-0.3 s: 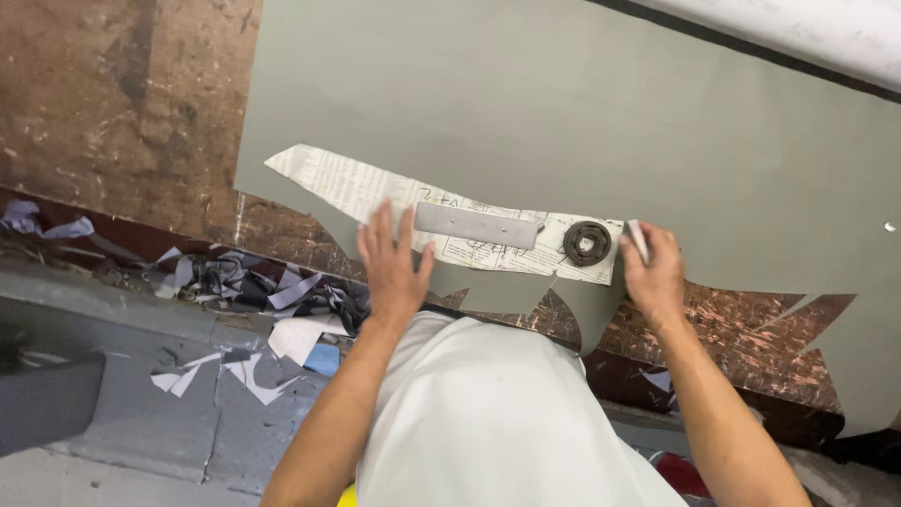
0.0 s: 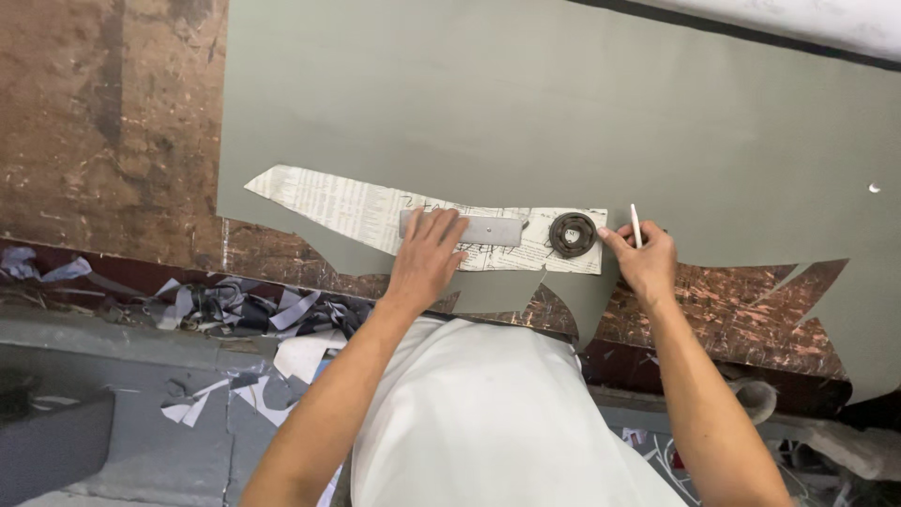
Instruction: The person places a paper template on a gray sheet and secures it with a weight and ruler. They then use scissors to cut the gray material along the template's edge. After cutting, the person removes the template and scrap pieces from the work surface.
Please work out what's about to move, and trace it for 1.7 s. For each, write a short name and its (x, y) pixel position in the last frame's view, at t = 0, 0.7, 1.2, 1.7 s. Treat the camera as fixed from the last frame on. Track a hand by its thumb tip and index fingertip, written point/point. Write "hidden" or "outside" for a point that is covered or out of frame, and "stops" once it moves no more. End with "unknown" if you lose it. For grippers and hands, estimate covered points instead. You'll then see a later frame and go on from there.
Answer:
gray metal ruler: (460, 228) (455, 231) (417, 225) (415, 225)
left hand: (464, 255)/(465, 218) (452, 243)/(461, 217) (419, 249)/(411, 201) (408, 247)/(375, 184)
right hand: (599, 228)/(618, 236) (585, 252)/(622, 239) (588, 251)/(625, 238) (593, 249)/(627, 237)

